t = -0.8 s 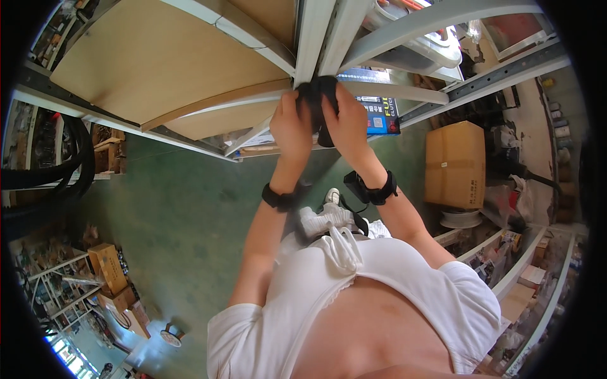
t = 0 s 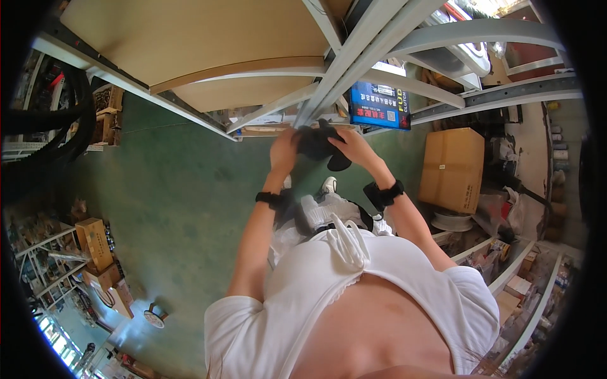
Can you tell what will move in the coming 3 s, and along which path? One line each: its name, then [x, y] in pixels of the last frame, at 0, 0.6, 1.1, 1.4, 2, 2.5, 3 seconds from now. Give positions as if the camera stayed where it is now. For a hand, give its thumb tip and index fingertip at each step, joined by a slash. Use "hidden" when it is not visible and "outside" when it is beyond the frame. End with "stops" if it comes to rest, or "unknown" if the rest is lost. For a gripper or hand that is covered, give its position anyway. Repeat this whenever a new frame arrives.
dark gray cloth: [319, 144] [312, 136] [317, 145] [315, 138] [312, 163] [302, 151] [304, 122]
left hand: [297, 135]/[296, 132] [293, 106]/[292, 98] [287, 140]/[285, 131] [287, 146]/[288, 125] [300, 181]/[307, 167] [277, 150]/[273, 146] [309, 99]/[309, 88]
right hand: [329, 139]/[336, 137] [325, 148]/[335, 145] [342, 153]/[340, 141] [338, 158]/[328, 152] [329, 171]/[312, 170] [337, 172]/[316, 166] [346, 156]/[334, 132]

